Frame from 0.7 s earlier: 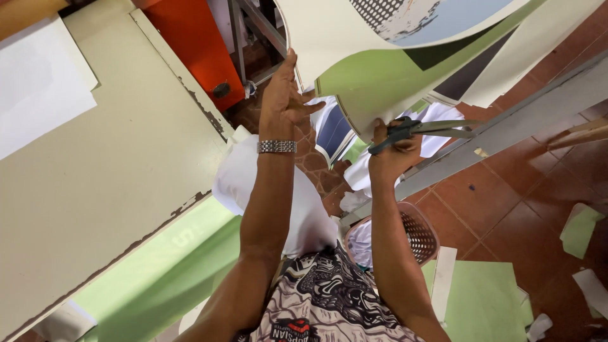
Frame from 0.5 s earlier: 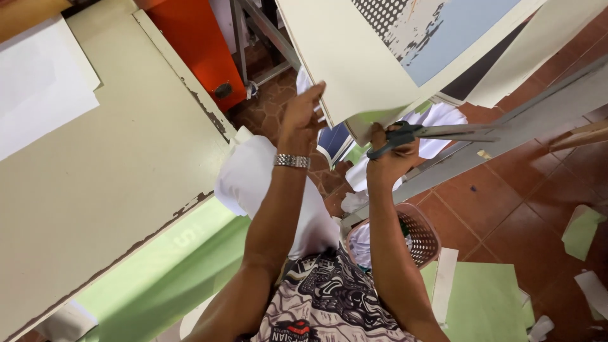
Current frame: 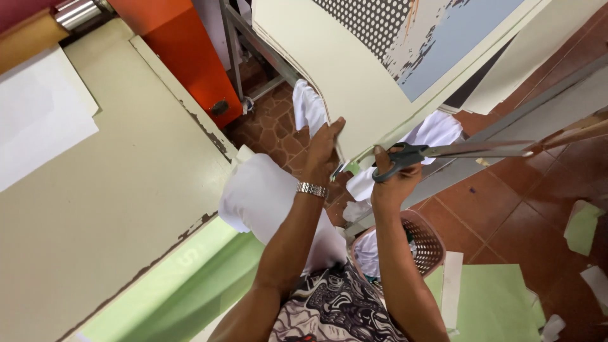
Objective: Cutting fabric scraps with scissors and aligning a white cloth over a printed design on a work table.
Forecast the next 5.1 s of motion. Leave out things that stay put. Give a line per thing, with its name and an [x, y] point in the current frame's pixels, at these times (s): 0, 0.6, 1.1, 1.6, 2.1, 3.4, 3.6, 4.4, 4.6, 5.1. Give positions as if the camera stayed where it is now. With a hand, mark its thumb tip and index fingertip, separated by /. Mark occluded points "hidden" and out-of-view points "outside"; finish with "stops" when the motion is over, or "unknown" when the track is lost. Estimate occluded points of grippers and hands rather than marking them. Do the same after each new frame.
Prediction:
dark-handled scissors: [426, 153] [447, 250] [427, 195] [393, 168] [372, 145] [288, 71] [279, 64] [262, 48] [251, 41] [257, 29]
stack of large printed paper sheets: [389, 62] [366, 70] [296, 54] [252, 40] [167, 51] outside stops
long white paper offcut strips: hidden hidden hidden hidden hidden [293, 119] [283, 116] [291, 111] [290, 117] [280, 124]
left hand: [346, 113]/[334, 120] [360, 148]/[354, 152] [345, 157]/[319, 175] [341, 156]/[317, 172] [325, 156]/[310, 170] [307, 157]/[317, 164] [305, 162]/[288, 181] [324, 180]/[325, 198] [324, 192]/[325, 205] [318, 196]/[326, 202]
right hand: [377, 146]/[389, 153] [449, 283]/[442, 269] [425, 229]/[457, 236] [393, 188]/[413, 210] [377, 160]/[394, 180] [281, 78]/[301, 88] [273, 73]/[294, 83] [254, 60]/[274, 61] [246, 47]/[266, 57] [257, 42]/[276, 47]

